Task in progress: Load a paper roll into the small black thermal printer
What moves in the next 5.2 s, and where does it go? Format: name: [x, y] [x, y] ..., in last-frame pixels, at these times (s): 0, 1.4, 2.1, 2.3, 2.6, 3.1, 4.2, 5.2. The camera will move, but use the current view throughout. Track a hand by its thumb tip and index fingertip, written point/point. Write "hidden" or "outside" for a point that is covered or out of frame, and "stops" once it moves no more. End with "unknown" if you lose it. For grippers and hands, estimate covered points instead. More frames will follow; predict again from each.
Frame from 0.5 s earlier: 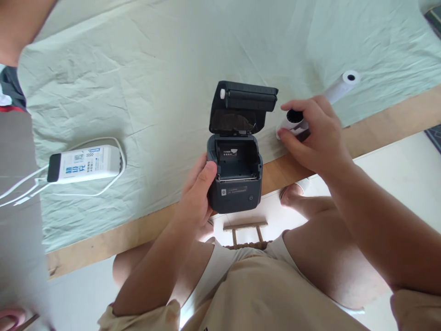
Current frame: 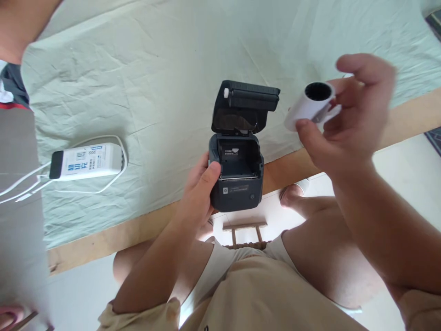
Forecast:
white paper roll with wide black core: [311, 105] [238, 173] hidden hidden hidden [237, 176] [310, 106] [282, 123]
left hand: [219, 155]/[228, 156] [237, 175]/[221, 147] [221, 152]/[223, 149] [209, 148]/[220, 152] [216, 149]/[220, 152] [206, 148]/[215, 160] [204, 146]/[218, 156] [203, 148]/[218, 150]
right hand: [287, 129]/[315, 74] [284, 143]/[271, 96] [246, 165]/[240, 139] [256, 162]/[252, 141] [245, 178]/[244, 144] [258, 146]/[263, 156] [295, 105]/[300, 103] [321, 108]/[332, 80]

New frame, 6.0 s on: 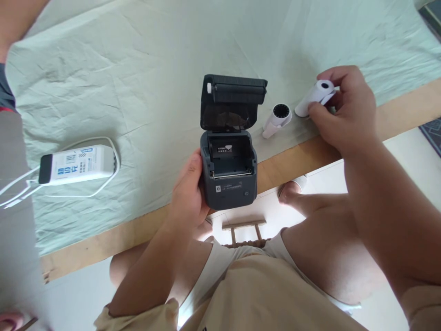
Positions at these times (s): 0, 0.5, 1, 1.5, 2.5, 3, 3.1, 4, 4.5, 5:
white paper roll with narrow core: [315, 97] [262, 139] [223, 167] [230, 171] hidden hidden hidden hidden hidden hidden
left hand: [197, 146]/[213, 153] [213, 152]/[219, 148] [214, 156]/[218, 155] [233, 177]/[208, 140] [225, 173]/[214, 145] [228, 161]/[222, 147] [228, 161]/[223, 148] [223, 156]/[224, 155] [234, 164]/[223, 149] [225, 161]/[227, 155]
right hand: [307, 111]/[311, 84] [262, 139]/[253, 119] [243, 168]/[244, 183] [258, 142]/[254, 108] [242, 171]/[272, 168] [242, 166]/[267, 163] [242, 167]/[267, 165] [240, 164]/[274, 165] [249, 172]/[280, 176] [245, 168]/[278, 173]

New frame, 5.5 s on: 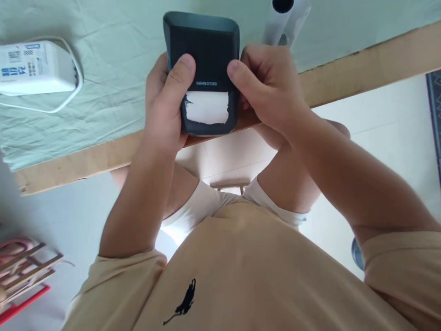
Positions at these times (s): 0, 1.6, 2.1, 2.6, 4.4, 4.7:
small black thermal printer: [204, 74] [212, 84] [200, 72] [200, 74] [198, 63] [198, 62]
white paper roll with narrow core: hidden hidden hidden hidden [359, 3] outside
right hand: [218, 64]/[250, 88] [231, 55]/[255, 85] [220, 62]/[251, 92] [216, 96]/[253, 93] [315, 37]/[340, 22] [310, 40]/outside

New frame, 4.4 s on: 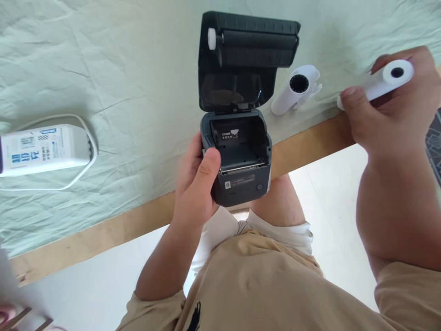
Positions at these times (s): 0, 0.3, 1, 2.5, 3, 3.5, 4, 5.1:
small black thermal printer: [237, 145] [237, 145] [236, 146] [239, 155] [238, 153] [238, 150] [237, 154] [235, 155]
white paper roll with wide black core: [291, 93] [291, 93] [288, 115] [259, 137] [243, 154] [244, 158] hidden hidden
white paper roll with narrow core: [379, 83] [349, 77] [366, 82] stops
left hand: [213, 137]/[232, 132] [213, 138]/[231, 133] [213, 137]/[227, 135] [219, 140]/[231, 137] [218, 139]/[229, 140] [245, 165]/[207, 120] [245, 167]/[210, 120] [201, 133]/[216, 134]
right hand: [329, 96]/[350, 83] [323, 97]/[368, 47] [268, 128]/[294, 97] [262, 148]/[273, 113] [261, 158]/[261, 174] [281, 149]/[293, 114] [263, 145]/[250, 100] [251, 166]/[246, 110]

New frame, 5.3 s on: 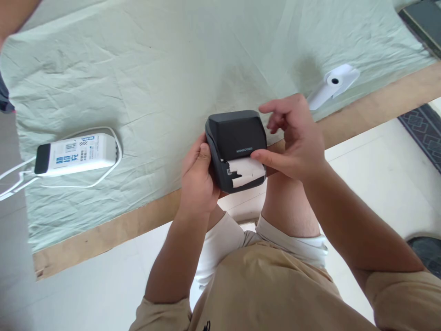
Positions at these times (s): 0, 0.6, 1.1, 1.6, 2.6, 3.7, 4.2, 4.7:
white paper roll with wide black core: hidden [239, 147] [303, 108] [296, 104] [278, 111] stops
white paper roll with narrow core: [327, 89] [327, 89] [327, 89] [327, 89] [325, 89] [316, 109] [343, 104] [249, 141]
left hand: [206, 132]/[219, 134] [221, 133]/[228, 135] [218, 132]/[226, 135] [218, 134]/[227, 137] [218, 133]/[227, 137] [219, 135]/[226, 137] [216, 131]/[226, 143] [216, 136]/[226, 136]
right hand: [247, 157]/[254, 113] [243, 143]/[238, 136] [341, 94]/[293, 107] [269, 117]/[284, 92] [314, 100]/[332, 55] [291, 118]/[302, 102] [335, 104]/[350, 91] [254, 149]/[227, 129]

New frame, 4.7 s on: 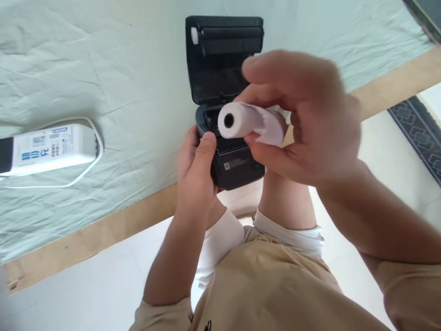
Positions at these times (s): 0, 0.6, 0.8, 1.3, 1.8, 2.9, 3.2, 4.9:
white paper roll with narrow core: [249, 123] [235, 118] [234, 129] [235, 146] hidden hidden hidden hidden
left hand: [209, 123]/[221, 124] [212, 126]/[219, 127] [211, 125]/[220, 128] [237, 142]/[210, 117] [243, 153]/[211, 119] [197, 128]/[219, 120] [208, 124]/[226, 122] [214, 126]/[224, 124]
right hand: [253, 136]/[221, 109] [242, 122]/[231, 113] [243, 125]/[236, 130] [250, 183]/[245, 180] [291, 118]/[289, 111] [260, 135]/[277, 138] [261, 136]/[277, 139] unknown

